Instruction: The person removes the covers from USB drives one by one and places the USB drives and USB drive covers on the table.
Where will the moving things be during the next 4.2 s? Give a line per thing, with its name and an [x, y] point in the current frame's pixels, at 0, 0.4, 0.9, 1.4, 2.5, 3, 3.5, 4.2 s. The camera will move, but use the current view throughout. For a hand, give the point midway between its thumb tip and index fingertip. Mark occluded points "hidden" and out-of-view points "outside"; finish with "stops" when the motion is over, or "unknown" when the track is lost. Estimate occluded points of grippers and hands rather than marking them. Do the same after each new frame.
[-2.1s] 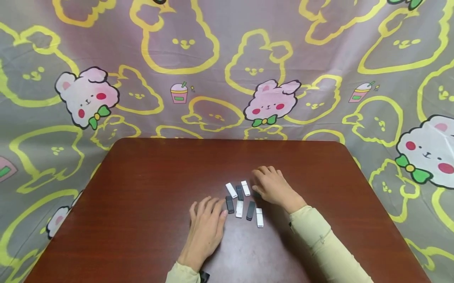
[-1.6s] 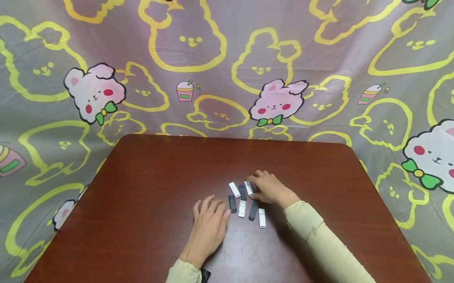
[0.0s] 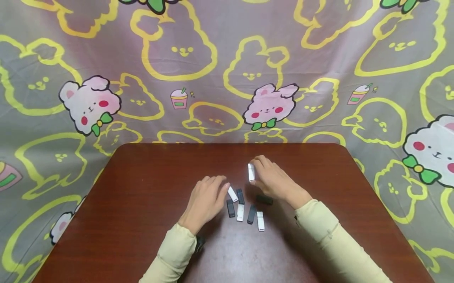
white USB drive: [252, 174] [248, 175] [244, 179] [244, 176] [249, 187] [248, 186] [263, 185] [283, 164]
white USB drive cover: [251, 166] [247, 167] [242, 170] [240, 169] [242, 182] [241, 182] [211, 163] [217, 171]
left hand: [228, 183] [237, 176] [244, 172] [244, 174] [243, 185] [243, 185] [222, 170] [223, 171]
right hand: [251, 173] [247, 176] [243, 178] [240, 183] [238, 190] [238, 190] [252, 182] [281, 168]

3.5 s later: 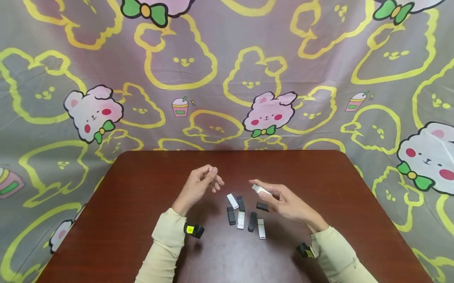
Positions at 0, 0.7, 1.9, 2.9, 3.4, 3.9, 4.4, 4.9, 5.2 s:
white USB drive: [262, 191] [283, 170] [290, 181] stops
white USB drive cover: [211, 169] [217, 177] hidden [212, 179] [212, 178] [210, 180] stops
left hand: [222, 176] [223, 177] [220, 188] [214, 181] [213, 180] [210, 181] [209, 179] stops
right hand: [252, 188] [280, 173] [292, 182] [294, 168] [289, 174] [284, 179] [283, 182] [283, 180] [279, 180]

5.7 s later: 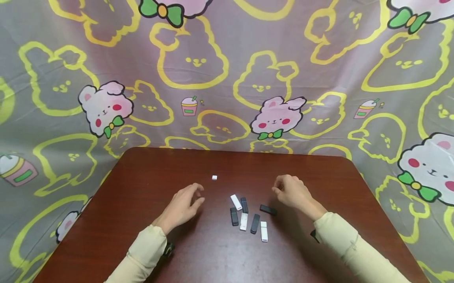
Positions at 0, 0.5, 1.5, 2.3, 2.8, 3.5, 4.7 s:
black USB drive: [269, 210] [266, 209] [268, 197] [267, 175] [263, 178] [259, 187] [265, 193]
black USB drive cover: [262, 208] [261, 207] [263, 194] [262, 172] [257, 174] [252, 184] hidden
left hand: [204, 195] [203, 206] [210, 202] [240, 182] [253, 178] [257, 188] [243, 185]
right hand: [274, 191] [266, 207] [270, 199] [267, 179] [261, 182] [255, 191] [257, 192]

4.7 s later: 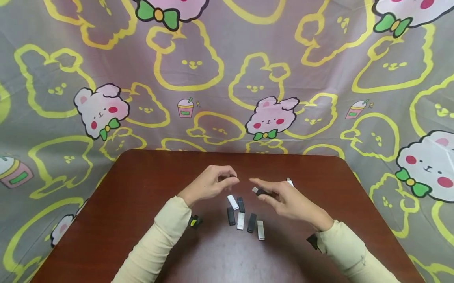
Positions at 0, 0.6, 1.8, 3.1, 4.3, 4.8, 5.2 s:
black USB drive: [261, 192] [275, 160] [282, 181] stops
left hand: [239, 185] [232, 183] [225, 176] [219, 171] [218, 179] [217, 179] [212, 172]
right hand: [253, 192] [273, 167] [286, 186] [287, 172] [271, 181] stops

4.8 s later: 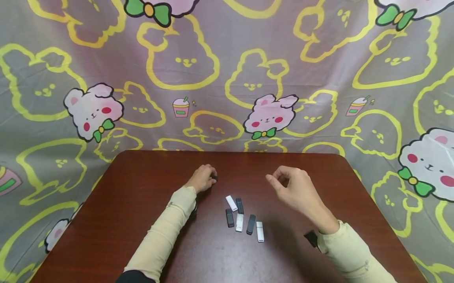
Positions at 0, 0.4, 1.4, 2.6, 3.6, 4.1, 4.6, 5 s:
white USB drive: [260, 233] [260, 233] [259, 233] [262, 198] [247, 198] [247, 194] [247, 194] [248, 198]
white USB drive cover: [260, 224] [260, 224] [258, 225] [262, 190] [246, 190] [243, 187] [241, 187] [237, 185]
left hand: [215, 179] [210, 173] [192, 206] [215, 194] [247, 190] [249, 189] [247, 191] [248, 195]
right hand: [270, 183] [268, 180] [257, 229] [260, 199] [244, 196] [245, 195] [242, 199] [241, 203]

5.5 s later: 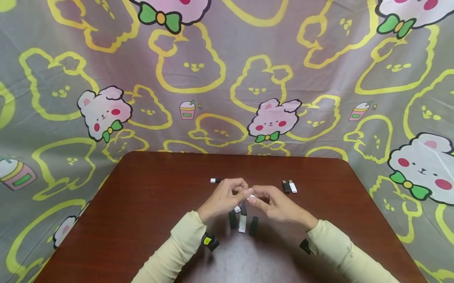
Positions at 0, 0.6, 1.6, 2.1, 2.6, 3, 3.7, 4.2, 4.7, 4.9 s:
white USB drive: [253, 197] [268, 179] [279, 178] [279, 186] stops
white USB drive cover: [236, 183] [231, 180] [231, 188] [228, 186] [224, 178] [223, 169] [226, 178] stops
left hand: [250, 193] [237, 182] [236, 189] [232, 187] [225, 181] [225, 171] [227, 180] stops
right hand: [245, 201] [267, 186] [280, 183] [281, 192] [283, 193] [281, 183] [274, 187] [276, 192] [273, 192] [270, 192]

